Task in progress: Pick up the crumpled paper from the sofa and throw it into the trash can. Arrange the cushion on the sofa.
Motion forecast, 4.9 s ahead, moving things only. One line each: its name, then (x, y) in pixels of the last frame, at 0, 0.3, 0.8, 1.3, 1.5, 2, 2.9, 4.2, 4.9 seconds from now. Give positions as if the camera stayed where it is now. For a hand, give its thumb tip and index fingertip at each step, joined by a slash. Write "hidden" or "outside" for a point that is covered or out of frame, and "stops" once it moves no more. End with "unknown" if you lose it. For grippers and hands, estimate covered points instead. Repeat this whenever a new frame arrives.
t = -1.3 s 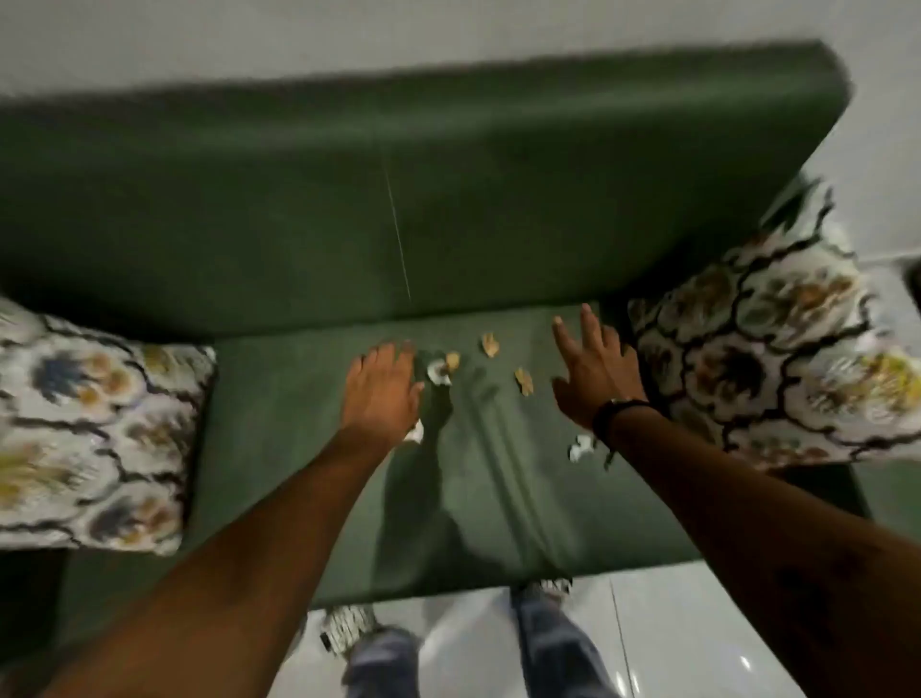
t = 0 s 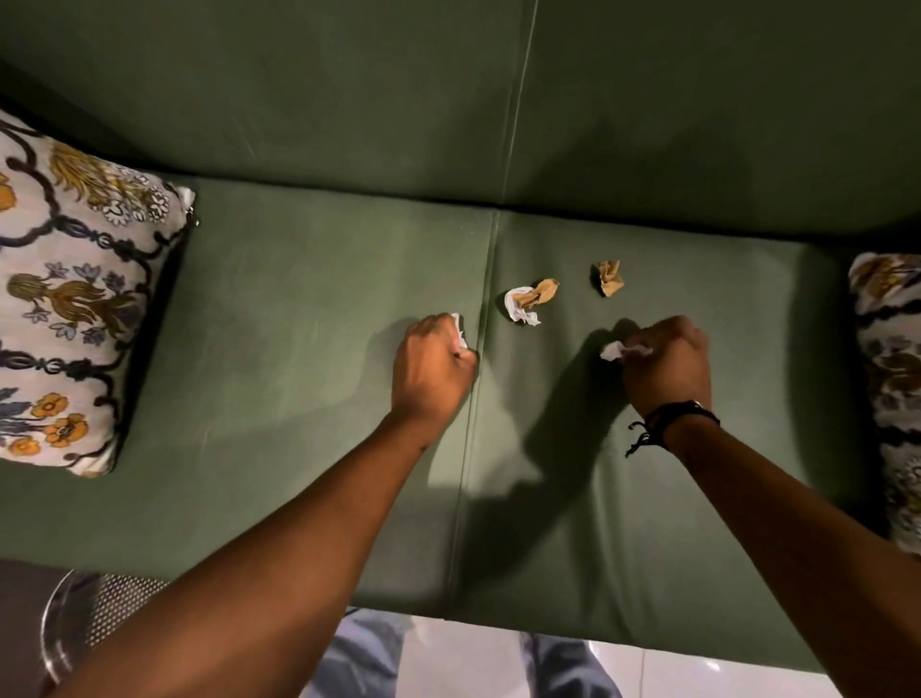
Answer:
crumpled white paper: (459, 334) (429, 370) (377, 433) hidden hidden hidden hidden hidden hidden
crumpled white paper: (619, 350) (574, 379) (496, 429) (122, 651) (129, 606) hidden hidden hidden hidden
crumpled white and tan paper: (527, 301) (526, 311) (394, 422) (52, 666) (69, 634) hidden hidden hidden hidden
crumpled brown paper: (609, 278) (609, 278) (609, 278) (609, 278) (609, 278) (609, 278) (243, 460) hidden hidden
floral patterned cushion: (72, 295) (72, 295) (72, 295) (72, 295) (72, 295) (72, 295) (72, 295) outside (243, 111)
left hand: (454, 354)/(457, 354) (513, 333)/(516, 286) (400, 430)/(396, 446) (72, 678)/(67, 675) (79, 650)/(82, 635) (323, 495)/(276, 449) (152, 546)/(111, 531) outside (612, 417)/(524, 298)
right hand: (635, 344)/(639, 335) (550, 293)/(545, 270) (515, 429)/(499, 433) (94, 644)/(105, 646) (90, 631)/(106, 593) (485, 333)/(502, 311) (263, 473)/(261, 479) (13, 163)/(83, 140) (685, 385)/(730, 388)

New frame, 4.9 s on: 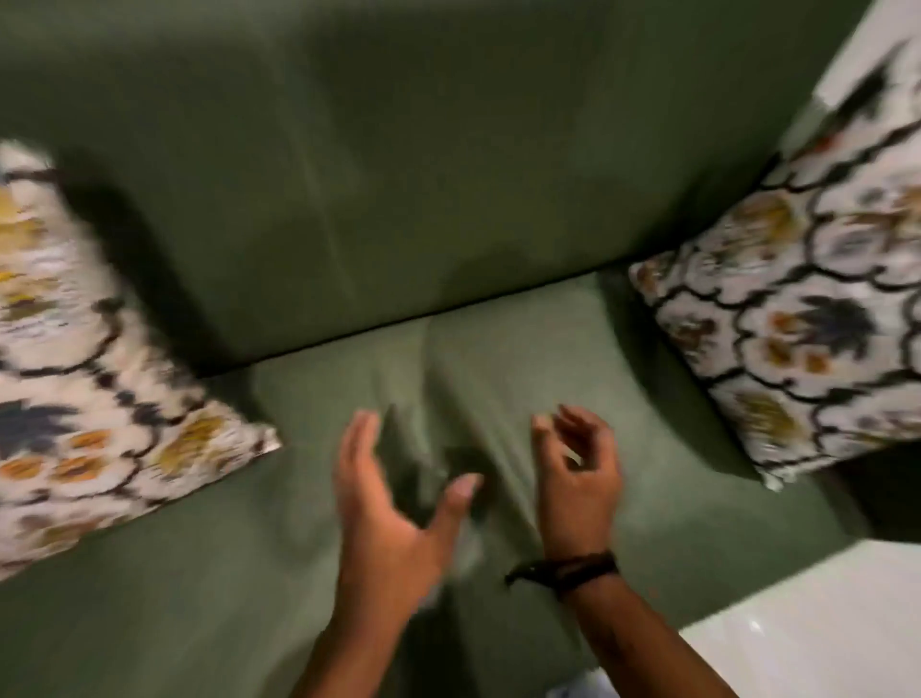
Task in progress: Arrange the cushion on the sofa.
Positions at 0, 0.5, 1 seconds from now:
floral patterned cushion: (806, 295) (789, 307) (531, 253)
left hand: (471, 481)/(384, 413) (851, 236)/(747, 203) (575, 316)/(484, 271)
right hand: (532, 422)/(564, 409) (850, 361)/(915, 359) (664, 288)/(680, 260)

